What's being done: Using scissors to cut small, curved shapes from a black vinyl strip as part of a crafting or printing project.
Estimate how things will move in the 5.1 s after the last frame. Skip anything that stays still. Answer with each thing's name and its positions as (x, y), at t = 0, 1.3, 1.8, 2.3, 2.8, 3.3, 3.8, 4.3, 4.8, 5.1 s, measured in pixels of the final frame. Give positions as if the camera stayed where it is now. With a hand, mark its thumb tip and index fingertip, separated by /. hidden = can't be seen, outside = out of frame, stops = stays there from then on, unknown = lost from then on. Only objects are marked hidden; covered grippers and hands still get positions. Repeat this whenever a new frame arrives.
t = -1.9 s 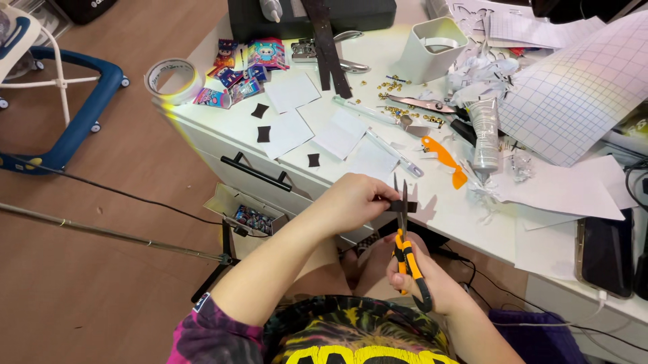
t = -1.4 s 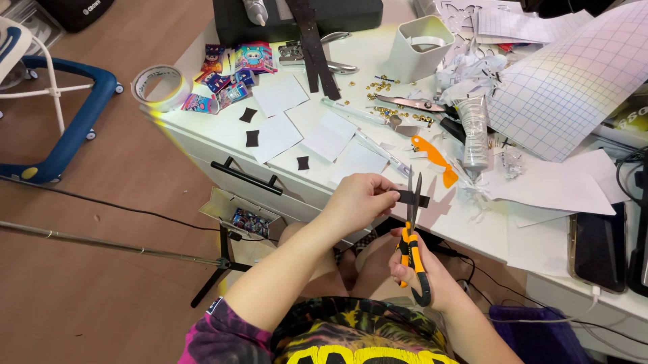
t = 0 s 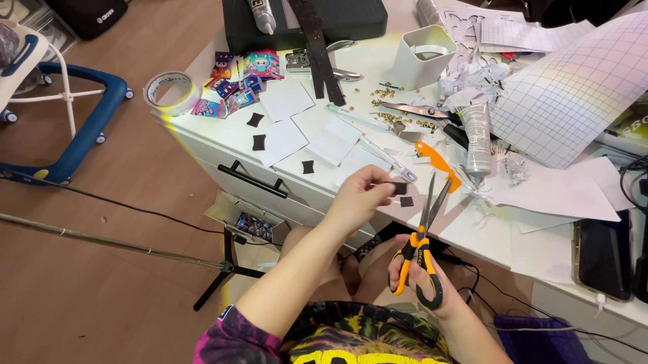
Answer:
orange and black scissors: (421, 239) (361, 302) (359, 275) (348, 283) (352, 280) (354, 279) (360, 280) (371, 275) (373, 275) (395, 254)
short black vinyl strip: (398, 188) (309, 256) (304, 226) (329, 238) (334, 238) (332, 241) (340, 242) (354, 251) (357, 256) (353, 243)
left hand: (392, 187)/(389, 186) (306, 264)/(308, 255) (305, 231)/(297, 221) (329, 243)/(321, 238) (334, 242)/(323, 236) (328, 234)/(326, 233) (336, 236)/(334, 234) (349, 242)/(349, 237) (351, 248)/(349, 242) (342, 238)/(337, 232)
right hand: (413, 265)/(395, 240) (378, 335)/(349, 319) (359, 323)/(336, 272) (338, 324)/(346, 308) (335, 312)/(338, 284) (339, 314)/(340, 286) (346, 308)/(345, 287) (353, 294)/(356, 269) (359, 286)/(362, 266) (357, 276)/(372, 252)

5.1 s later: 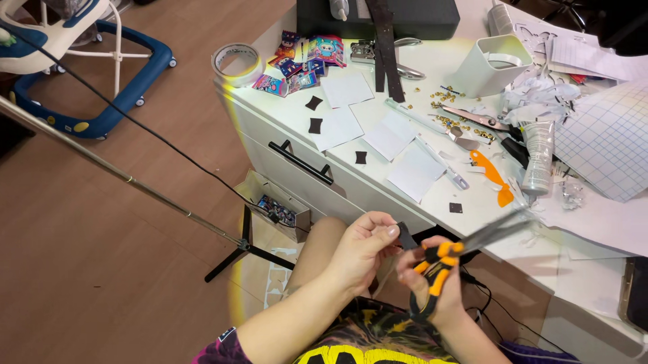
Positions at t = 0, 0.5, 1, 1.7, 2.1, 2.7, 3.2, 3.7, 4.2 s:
orange and black scissors: (450, 255) (453, 234) (441, 239) (397, 267) (397, 268) (401, 270) (404, 275) (452, 240) (500, 178)
short black vinyl strip: (406, 238) (409, 256) (402, 262) (387, 225) (389, 226) (393, 233) (400, 244) (403, 251) (370, 228)
left hand: (396, 230)/(391, 224) (399, 249)/(394, 221) (402, 263)/(395, 263) (383, 225)/(379, 227) (385, 225)/(381, 227) (391, 230)/(387, 229) (397, 241)/(393, 244) (401, 248)/(397, 245) (367, 229)/(367, 224)
right hand: (407, 270)/(424, 249) (419, 258)/(430, 232) (409, 260)/(412, 249) (387, 307)/(376, 259) (379, 297)/(380, 267) (381, 289)/(386, 264) (388, 281)/(395, 257) (431, 265)/(452, 237) (492, 216)/(523, 173)

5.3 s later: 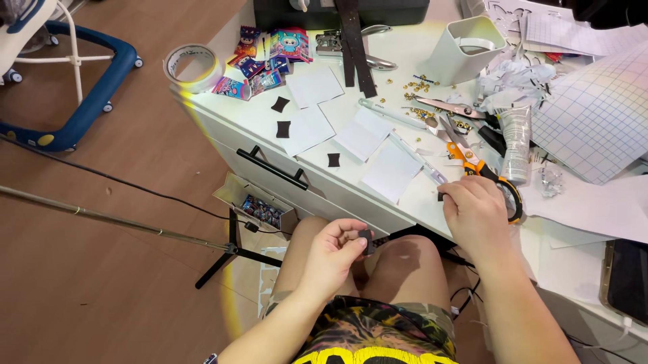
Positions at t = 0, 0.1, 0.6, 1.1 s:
short black vinyl strip: (366, 241) (368, 239) (415, 222) (421, 201)
left hand: (365, 240)/(364, 225) (367, 238)/(365, 225) (413, 227)/(407, 217) (382, 216)/(384, 209)
right hand: (448, 194)/(442, 190) (448, 193)/(442, 190) (422, 227)/(421, 217) (432, 201)/(427, 198)

